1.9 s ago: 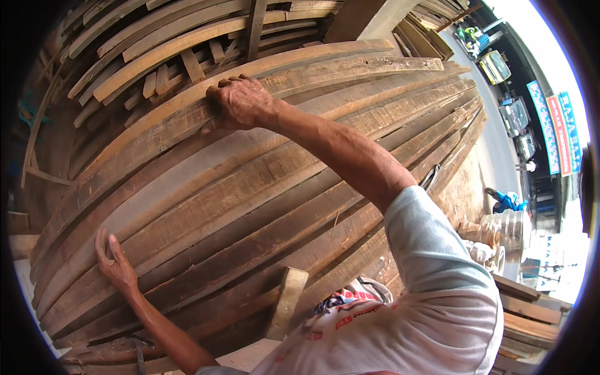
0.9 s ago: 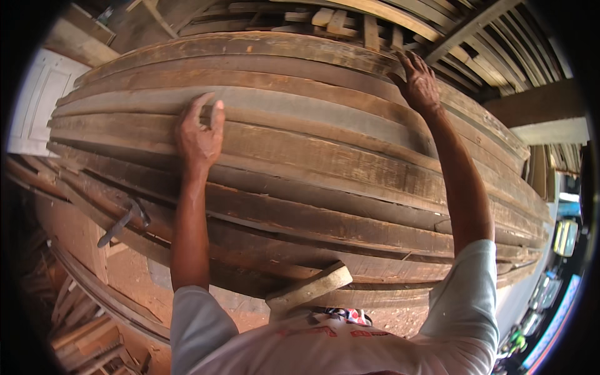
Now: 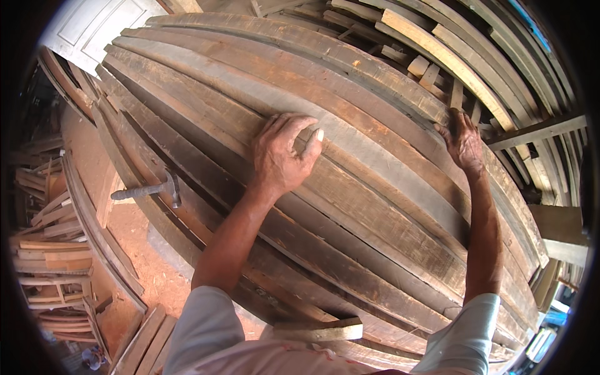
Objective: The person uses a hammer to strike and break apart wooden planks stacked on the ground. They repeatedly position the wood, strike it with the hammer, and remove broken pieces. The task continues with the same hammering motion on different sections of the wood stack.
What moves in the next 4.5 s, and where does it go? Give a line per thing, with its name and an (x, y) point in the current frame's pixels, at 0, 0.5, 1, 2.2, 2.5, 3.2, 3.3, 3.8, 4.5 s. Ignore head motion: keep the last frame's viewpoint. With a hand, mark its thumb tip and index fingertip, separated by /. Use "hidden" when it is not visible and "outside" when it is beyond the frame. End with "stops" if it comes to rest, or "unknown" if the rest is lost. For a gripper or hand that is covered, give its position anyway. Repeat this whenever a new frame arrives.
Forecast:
long narrow wooden beam: (300, 236) (300, 236) (300, 236) (300, 236) (300, 236) (300, 236) (300, 236) (409, 287) (401, 342)
long weathered brown plank: (361, 66) outside stops
left hand: (316, 133)/(313, 119) (322, 137)/(315, 125) (311, 129)/(304, 118) (321, 316)/(317, 291) (326, 323)/(326, 294) (316, 270)/(339, 241) (317, 270)/(341, 244) (306, 268)/(345, 252) (270, 333)/(313, 336)
right hand: (436, 125)/(453, 110) (442, 126)/(453, 115) (449, 149)/(470, 128) outside/(365, 369) outside/(360, 369) (315, 361)/(328, 356) (319, 363)/(332, 357) (328, 368)/(340, 361) outside/(440, 345)

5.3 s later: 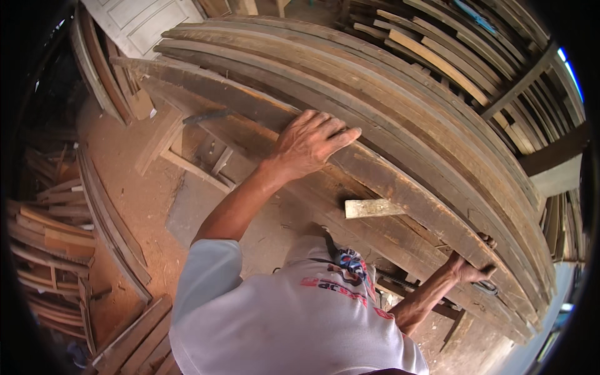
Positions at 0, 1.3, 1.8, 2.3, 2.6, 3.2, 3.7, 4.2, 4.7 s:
claw hammer: (204, 116) (204, 116) (204, 116) (204, 116) (204, 116) (204, 116) (204, 116) (204, 116) (251, 101)
long narrow wooden beam: (375, 173) (349, 263) (382, 281) (387, 290) (365, 264) (336, 246) (365, 261) (336, 247) (333, 244)
left hand: (330, 156)/(357, 131) (276, 227)/(285, 204) (330, 266)/(344, 242) (316, 255)/(338, 243) (259, 206)/(280, 187) (282, 237)/(300, 197) (326, 260)/(339, 236) (296, 243)/(308, 218) (253, 99)/(248, 87)
right hand: (495, 268)/(495, 244) (402, 309)/(395, 279) (400, 300)/(389, 274) (414, 308)/(406, 293) (356, 277)/(349, 263) (366, 300)/(361, 296) (418, 313)/(410, 303) (405, 289)/(400, 284) (395, 290)/(386, 285)

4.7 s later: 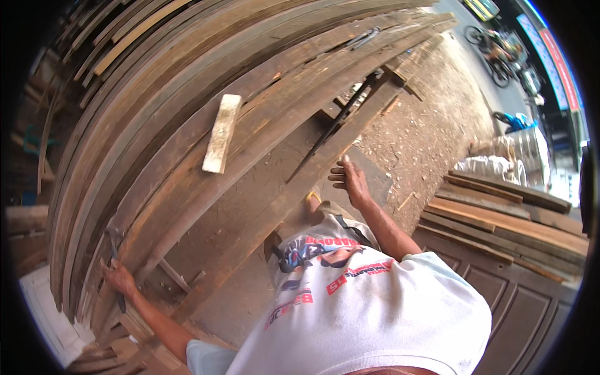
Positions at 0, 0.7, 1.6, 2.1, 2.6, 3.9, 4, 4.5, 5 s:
claw hammer: (115, 264) (160, 242) (443, 133) (449, 118) (474, 98) (478, 70) (470, 66) (459, 53) (469, 49)
long narrow wooden beam: (275, 212) (275, 212) (292, 161) (335, 147) (383, 117) (374, 128) (369, 132) stops
left hand: (116, 256)/(104, 257) (160, 232)/(167, 235) (342, 146)/(342, 113) (347, 160)/(345, 141) (397, 120)/(383, 98) (383, 142)/(363, 121) (379, 145)/(358, 130) (375, 145)/(357, 133) (372, 144)/(355, 134)
right hand: (346, 159)/(338, 164) (331, 190)/(328, 183) (427, 169)/(428, 161) (436, 141)/(436, 135) (489, 119)/(464, 115) (489, 61)/(478, 58) (483, 54)/(471, 52) (461, 27)/(456, 34) (456, 28)/(456, 37)

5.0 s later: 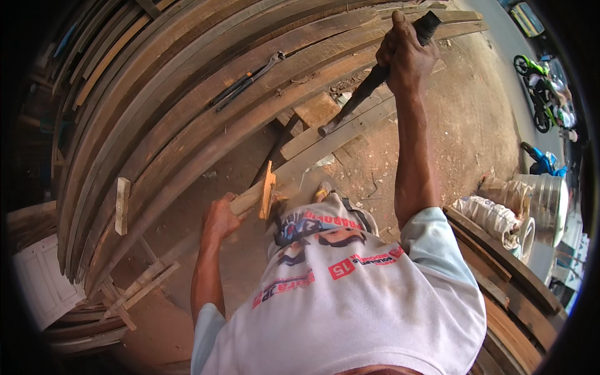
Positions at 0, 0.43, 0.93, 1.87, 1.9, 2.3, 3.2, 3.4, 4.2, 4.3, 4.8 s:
claw hammer: (369, 84) (280, 102) (371, 95) (317, 78) (319, 76) (351, 84) (327, 100) (349, 99) (311, 115) (315, 112) (356, 105)
long narrow wooden beam: (247, 200) (246, 200) (247, 202) (247, 201) (246, 200) (247, 199) (237, 203) (242, 200) (235, 203) (234, 205) (240, 206)
right hand: (370, 23)/(380, 44) (248, 44)/(273, 47) (412, 28)/(412, 46) (264, 8)/(283, 19) (265, 8)/(284, 18) (336, 24)/(351, 38) (345, 31)/(356, 47) (365, 35)/(371, 56) (322, 36)/(336, 51) (317, 32)/(332, 47) (377, 36)/(381, 57)

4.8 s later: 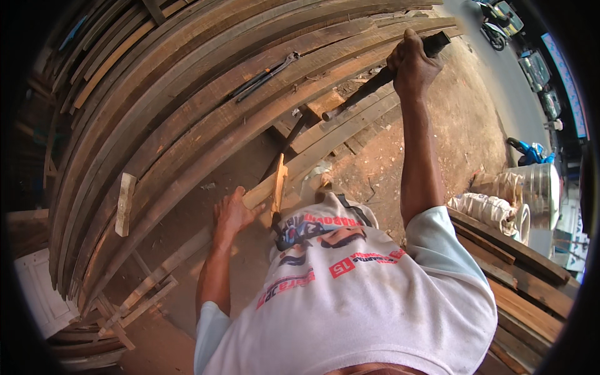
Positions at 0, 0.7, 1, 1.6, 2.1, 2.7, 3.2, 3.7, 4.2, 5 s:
claw hammer: (373, 85) (352, 100) (367, 152) (426, 133) (452, 77) (420, 52) (392, 63) (351, 32) (416, 52) (414, 58)
long narrow wooden beam: (260, 193) (256, 197) (302, 175) (302, 175) (268, 187) (285, 172) (290, 171) (290, 167) (287, 172) (283, 175)
left hand: (262, 208)/(241, 193) (256, 210)/(239, 192) (281, 173)/(272, 147) (255, 154)/(255, 149) (263, 209)/(236, 181) (274, 201)/(244, 197) (280, 192)/(253, 190) (281, 189)/(256, 189) (281, 195)/(257, 190) (279, 200)/(258, 195)
right hand: (388, 30)/(391, 47) (349, 36)/(359, 49) (417, 128)/(411, 125) (418, 135)/(408, 123) (476, 44)/(468, 46) outside/(420, 3) (341, 41)/(348, 32) (345, 35)/(351, 30) (437, 13)/(436, 20) (436, 21)/(434, 29)

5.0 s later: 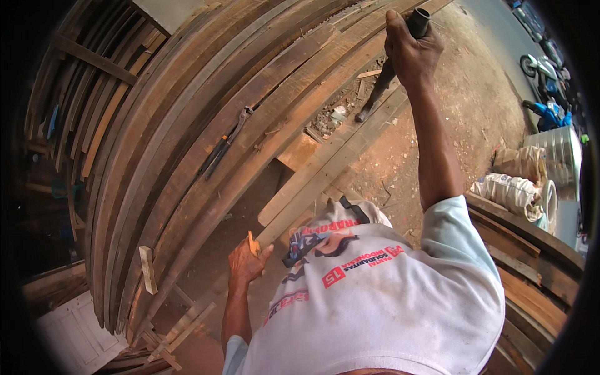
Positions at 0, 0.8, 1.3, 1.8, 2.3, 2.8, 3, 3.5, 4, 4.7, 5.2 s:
claw hammer: (383, 81) (363, 84) (375, 75) (347, 98) (252, 261) (242, 320) (247, 326) (249, 253) (229, 263) (251, 265) (254, 255)
long narrow wooden beam: (268, 236) (261, 240) (259, 236) (256, 236) (231, 265) stops
orange wood fragment: (253, 244) (253, 244) (253, 244) (253, 244) (253, 244) (240, 260) (234, 267) (251, 253) (252, 241) (250, 241) (250, 248)
left hand: (273, 253)/(256, 247) (267, 249)/(251, 242) (262, 248)/(246, 241) (261, 249)/(245, 239) (252, 243)/(230, 226) (257, 243)/(256, 236) (228, 236)/(218, 224) (265, 263)/(243, 257) (267, 251)/(251, 257) (268, 241)/(271, 245) (270, 244)/(275, 253)
right hand: (403, 17)/(403, 29) (371, 2)/(374, 17) (391, 6)/(394, 20) (302, 64)/(315, 69) (223, 261)/(235, 258) (277, 362)/(283, 332) (278, 369)/(278, 342) (255, 252)/(253, 223) (205, 252)/(210, 225) (235, 252)/(241, 229) (233, 234)/(240, 217)

